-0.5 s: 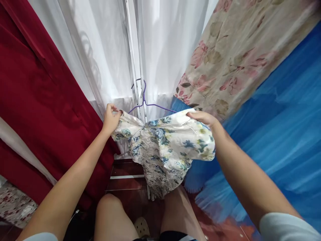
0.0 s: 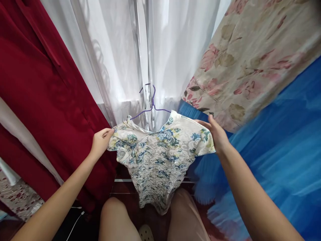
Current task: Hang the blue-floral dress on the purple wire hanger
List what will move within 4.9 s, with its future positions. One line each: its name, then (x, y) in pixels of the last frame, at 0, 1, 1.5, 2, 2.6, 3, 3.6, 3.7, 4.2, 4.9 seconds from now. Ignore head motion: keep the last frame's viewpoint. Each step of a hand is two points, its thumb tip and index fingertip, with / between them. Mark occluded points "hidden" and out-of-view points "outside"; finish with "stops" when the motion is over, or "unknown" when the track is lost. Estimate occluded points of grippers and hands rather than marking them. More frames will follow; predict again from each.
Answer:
blue-floral dress: (160, 159) hidden hidden (139, 172) (145, 160) (144, 163) (144, 166) (142, 165) (154, 162) (177, 217)
purple wire hanger: (153, 112) hidden hidden (134, 122) stops

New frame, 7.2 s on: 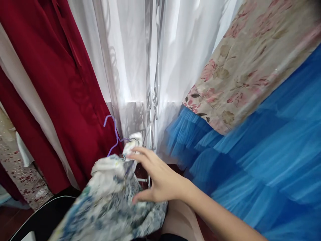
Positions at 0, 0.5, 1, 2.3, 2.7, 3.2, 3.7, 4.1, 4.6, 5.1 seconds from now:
blue-floral dress: hidden (141, 163) (150, 151) (160, 152) (157, 148) (158, 158) (159, 148) (166, 146) (173, 150) (167, 188)
purple wire hanger: hidden (171, 125) (156, 107) (160, 111) stops
right hand: (133, 207)/(126, 156) (169, 155)/(180, 125) (170, 131)/(164, 103) (158, 180)/(161, 189) (161, 133)/(160, 138) (160, 122)/(161, 127) (158, 133)/(163, 139) (175, 148)/(176, 154) (174, 168)/(176, 177) (179, 171)/(159, 172)

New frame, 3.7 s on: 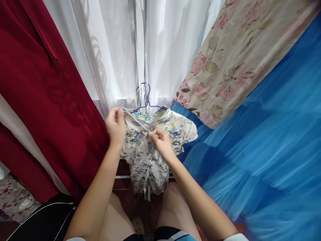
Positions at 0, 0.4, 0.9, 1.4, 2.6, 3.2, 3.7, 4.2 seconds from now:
blue-floral dress: (149, 149) (158, 145) (165, 148) (159, 190) (135, 156) (146, 147) (146, 150) (147, 155)
left hand: (122, 111)/(124, 112) (120, 135)/(121, 137) (146, 150)/(148, 152) (157, 167)/(158, 156) (111, 128)/(109, 128) (118, 125)/(120, 123) unknown
right hand: (149, 133)/(153, 138) (167, 147)/(168, 153) (167, 166)/(170, 174) (171, 170)/(152, 173) (168, 142)/(176, 119) (174, 123)/(176, 112) unknown

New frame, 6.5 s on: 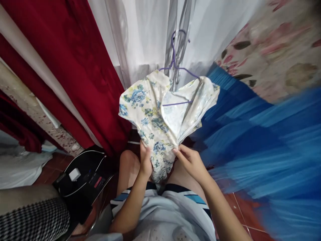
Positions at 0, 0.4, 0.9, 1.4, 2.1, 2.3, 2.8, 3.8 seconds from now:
blue-floral dress: (161, 127) (165, 121) (164, 111) (165, 108) (171, 119) (168, 114) (172, 126) (180, 128)
left hand: (151, 146)/(153, 136) (156, 147)/(146, 138) (166, 149)/(169, 149) (167, 142)/(170, 140) (175, 87)/(174, 89) (145, 73)/(146, 76) (135, 106)/(136, 106) (162, 127)/(166, 129)
right hand: (175, 152)/(181, 160) (179, 147)/(179, 157) (177, 126)/(176, 130) (180, 85)/(174, 90) (172, 95)/(170, 105) (171, 106)/(172, 116) (173, 133)/(175, 142) (204, 80)/(206, 81)

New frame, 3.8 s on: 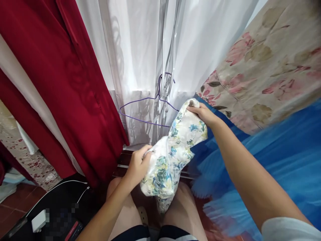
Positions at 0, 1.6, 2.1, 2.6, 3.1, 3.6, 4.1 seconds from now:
blue-floral dress: (171, 157) (161, 144) (120, 179) (156, 156) (162, 156) (158, 161) (160, 157)
purple wire hanger: (154, 109) (140, 96) (144, 129) (174, 96) (168, 111) stops
left hand: (152, 156)/(157, 159) (130, 109)/(130, 110) (183, 130)/(180, 129) (123, 135)/(137, 132) (143, 163)/(139, 156) (141, 169)/(138, 163) (149, 176)/(144, 166)
right hand: (188, 111)/(190, 112) (201, 94)/(193, 114) (165, 155)/(183, 121) (196, 125)/(207, 98) (193, 155)/(195, 142) (158, 172)/(157, 180) (164, 176)/(163, 183)

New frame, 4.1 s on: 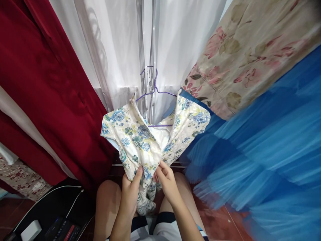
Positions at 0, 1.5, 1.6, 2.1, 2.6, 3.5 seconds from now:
blue-floral dress: (150, 149) (157, 144) (157, 143) (159, 134) (176, 138) (172, 175)
left hand: (140, 167)/(136, 159) (159, 111)/(161, 112) (161, 110)/(160, 113) (109, 116)/(112, 119) (169, 136)/(170, 140) (143, 165)/(137, 169)
right hand: (154, 165)/(154, 172) (160, 114)/(164, 121) (160, 115)/(165, 121) (166, 142)/(169, 146) (170, 162)/(171, 155) (191, 155)/(203, 156)

